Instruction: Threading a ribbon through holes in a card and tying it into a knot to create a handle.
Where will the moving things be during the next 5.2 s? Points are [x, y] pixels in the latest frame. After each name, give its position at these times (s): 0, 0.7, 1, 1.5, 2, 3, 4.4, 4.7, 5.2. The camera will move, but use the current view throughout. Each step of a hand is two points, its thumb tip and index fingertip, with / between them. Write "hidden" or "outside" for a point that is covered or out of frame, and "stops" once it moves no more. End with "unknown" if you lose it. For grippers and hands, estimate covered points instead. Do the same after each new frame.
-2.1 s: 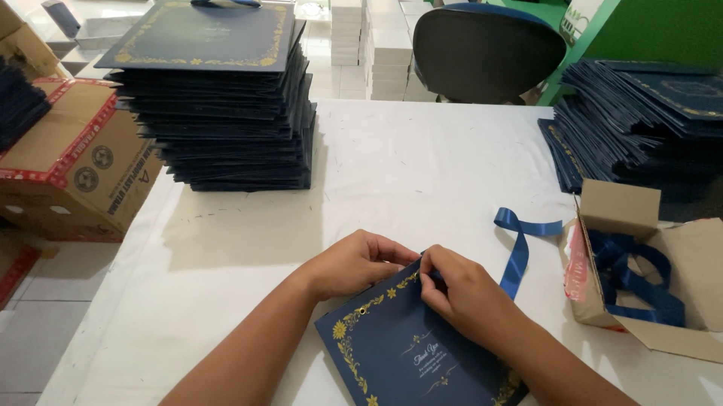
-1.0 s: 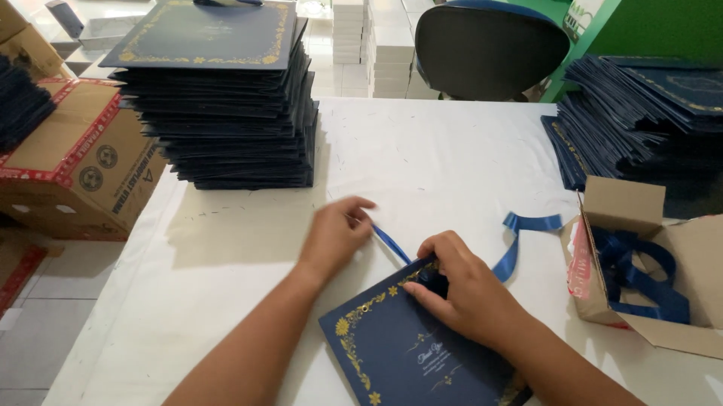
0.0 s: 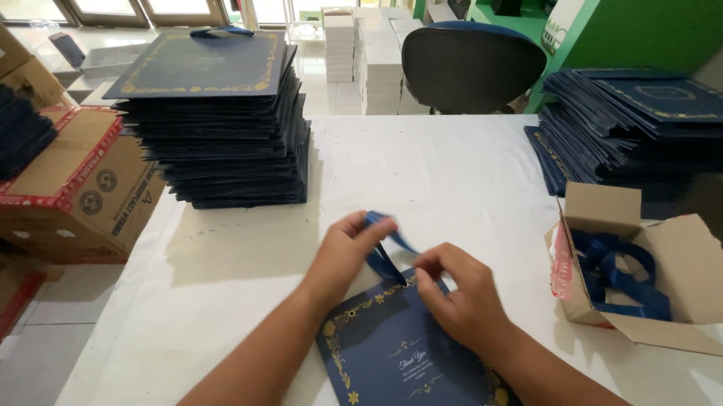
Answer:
navy paper gift bag with gold border: [411, 354] [411, 359] [388, 377] [397, 384] [406, 370] stops
blue satin ribbon: [384, 257] [335, 250] [370, 285] [372, 280] [384, 287] [400, 271] [399, 261] stops
left hand: [392, 222]/[393, 231] [278, 200]/[297, 193] [389, 290]/[401, 286] [392, 287]/[399, 285] [374, 285]/[363, 295] [374, 296]/[377, 275] [370, 291]/[376, 288] stops
right hand: [419, 270]/[413, 267] [400, 277]/[395, 249] [395, 304]/[386, 249] [374, 292]/[381, 238] [382, 297]/[387, 282] [384, 296]/[383, 287] [388, 294]/[382, 291] [390, 297]/[381, 301] [386, 287]/[379, 291]

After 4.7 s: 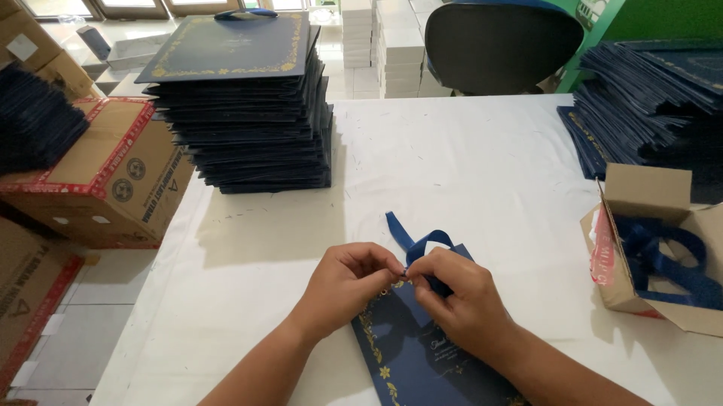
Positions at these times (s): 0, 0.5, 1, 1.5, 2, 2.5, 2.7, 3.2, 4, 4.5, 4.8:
navy paper gift bag with gold border: [435, 352] [437, 353] [436, 351] [437, 351] [421, 363] [427, 363] [428, 362] [427, 363] stops
blue satin ribbon: [427, 240] [429, 240] [427, 238] [431, 237] [451, 245] [452, 243] [453, 242] [450, 242] [448, 241] [452, 245] [448, 248]
left hand: [396, 271]/[405, 274] [392, 272]/[405, 269] [397, 267]/[400, 276] [382, 262]/[386, 258] [384, 291]/[374, 294] [386, 283]/[389, 292] [386, 290]/[391, 293] [382, 295]/[389, 294] [381, 291]/[385, 291] [378, 288]/[387, 292] [383, 286]/[386, 284]
right hand: [418, 277]/[409, 281] [414, 268]/[406, 272] [413, 275]/[412, 278] [414, 276]/[412, 277] [399, 300]/[403, 303] [405, 300]/[412, 305] [406, 300]/[416, 306] [408, 301]/[418, 310] [401, 293]/[414, 309] [393, 299]/[407, 305] [392, 306]/[398, 301]

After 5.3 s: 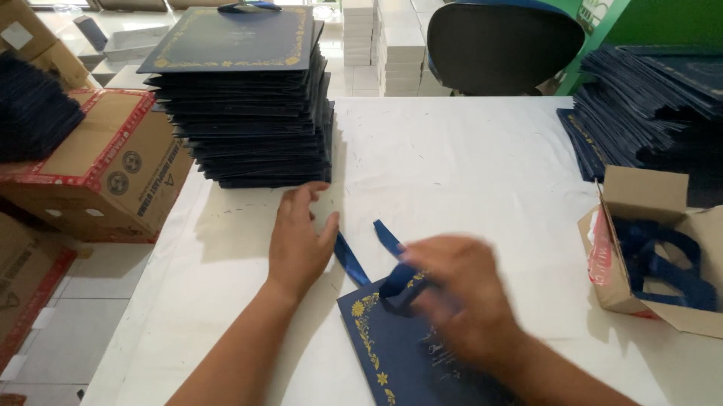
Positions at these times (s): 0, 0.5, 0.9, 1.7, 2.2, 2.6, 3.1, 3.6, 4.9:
navy paper gift bag with gold border: [424, 352] [446, 351] [434, 361] [434, 361] [430, 354] stops
blue satin ribbon: [395, 282] [415, 289] [415, 296] [409, 294] [409, 293] [411, 288] stops
left hand: [333, 215]/[328, 198] [370, 268]/[355, 279] [371, 248]/[361, 258] [370, 250]/[361, 255] [383, 222]/[365, 210] [379, 215]/[379, 203] [372, 197]/[372, 194] [386, 199]/[389, 200] [393, 205]/[398, 190]
right hand: [417, 293]/[410, 254] [418, 266]/[429, 260] [425, 246]/[429, 246] [429, 240]/[435, 251] [410, 221]/[428, 215] [409, 227]/[413, 216] [412, 219]/[410, 196] [399, 207]/[399, 210] [398, 207]/[399, 213]

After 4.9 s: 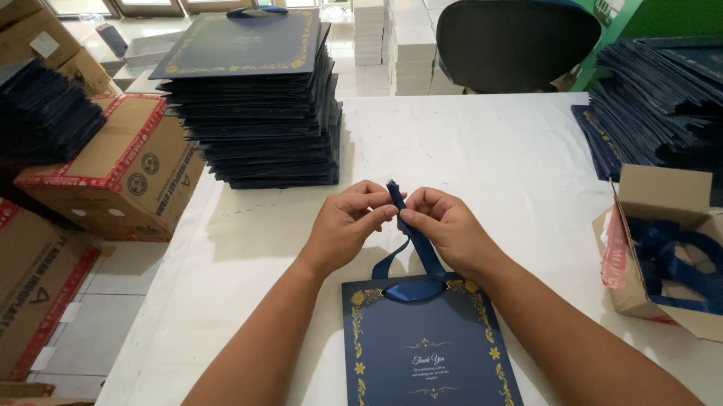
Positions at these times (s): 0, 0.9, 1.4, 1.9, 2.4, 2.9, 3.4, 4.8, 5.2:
blue satin ribbon: [415, 286] [408, 277] [398, 274] [391, 259] [394, 220] [393, 228] [398, 235] [391, 235] [391, 234]
left hand: [394, 207]/[400, 192] [377, 188]/[390, 183] [368, 184]/[380, 178] [354, 174]/[364, 171] [384, 192]/[368, 169] [378, 217]/[379, 162] [385, 225]/[383, 173] [386, 223]/[386, 147] [385, 222]/[383, 149]
right hand: [400, 209]/[400, 215] [394, 234]/[395, 233] [392, 237]/[400, 231] [397, 230]/[390, 227] [404, 212]/[409, 221] [394, 219]/[394, 233] [394, 224]/[395, 232] [401, 226]/[402, 243] [402, 235]/[395, 237]

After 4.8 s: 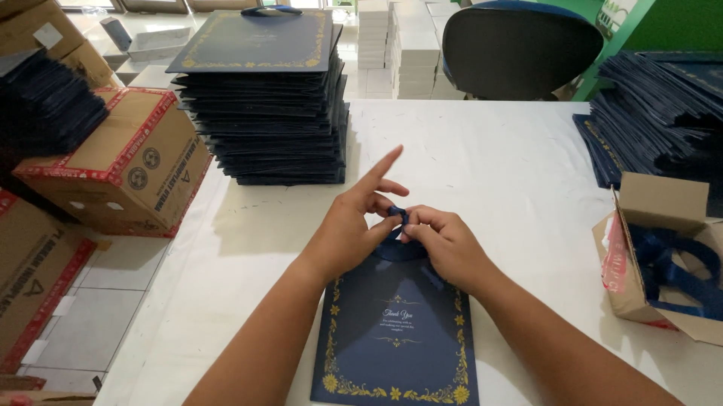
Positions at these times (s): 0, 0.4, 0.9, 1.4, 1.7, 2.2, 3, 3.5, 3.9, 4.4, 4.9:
blue satin ribbon: [399, 235] [399, 233] [403, 230] [409, 233] [423, 219] [414, 227] [403, 232] [403, 234] [402, 241] stops
left hand: [394, 222]/[398, 147] [393, 221]/[394, 150] [395, 221]/[390, 151] [401, 221]/[386, 144] [404, 222]/[375, 145] [411, 209]/[417, 198] [399, 200]/[406, 204] [399, 198]/[404, 204] [397, 198]/[401, 203] stops
right hand: [408, 226]/[409, 243] [409, 235]/[402, 237] [407, 217]/[405, 231] [411, 215]/[408, 194] [421, 210]/[419, 206] [424, 212]/[424, 208] [414, 214]/[419, 212] [410, 215]/[408, 206] [412, 216]/[408, 218] stops

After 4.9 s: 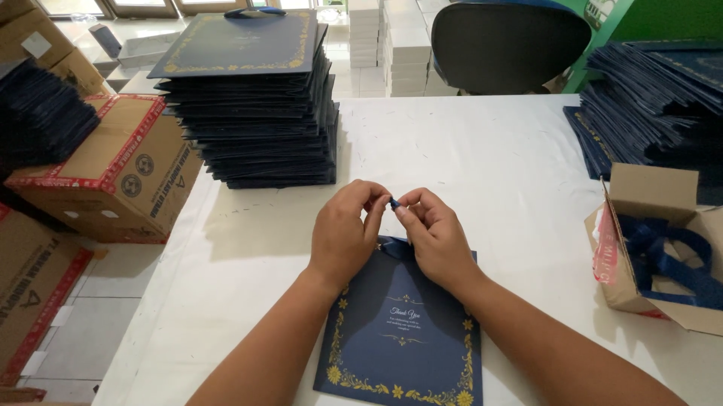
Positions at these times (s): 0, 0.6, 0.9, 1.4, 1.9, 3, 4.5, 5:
navy paper gift bag with gold border: [403, 315] [403, 315] [403, 315] [403, 315] [403, 315] [479, 279] [522, 352] [491, 323]
blue satin ribbon: [394, 241] [396, 242] [407, 241] [411, 238] [409, 235] [529, 242] [517, 366] [499, 309]
left hand: [385, 196]/[387, 197] [378, 191]/[388, 184] [406, 223]/[415, 194] [412, 220]/[421, 217] [412, 224]/[419, 222] [431, 278]/[412, 279] [473, 387]/[451, 392] [456, 322]/[417, 256]
right hand: [400, 210]/[394, 212] [400, 209]/[393, 210] [403, 204]/[406, 199] [405, 203]/[407, 201] [408, 202]/[411, 199] [631, 162]/[664, 152] outside/[583, 379] [553, 325]/[569, 271]

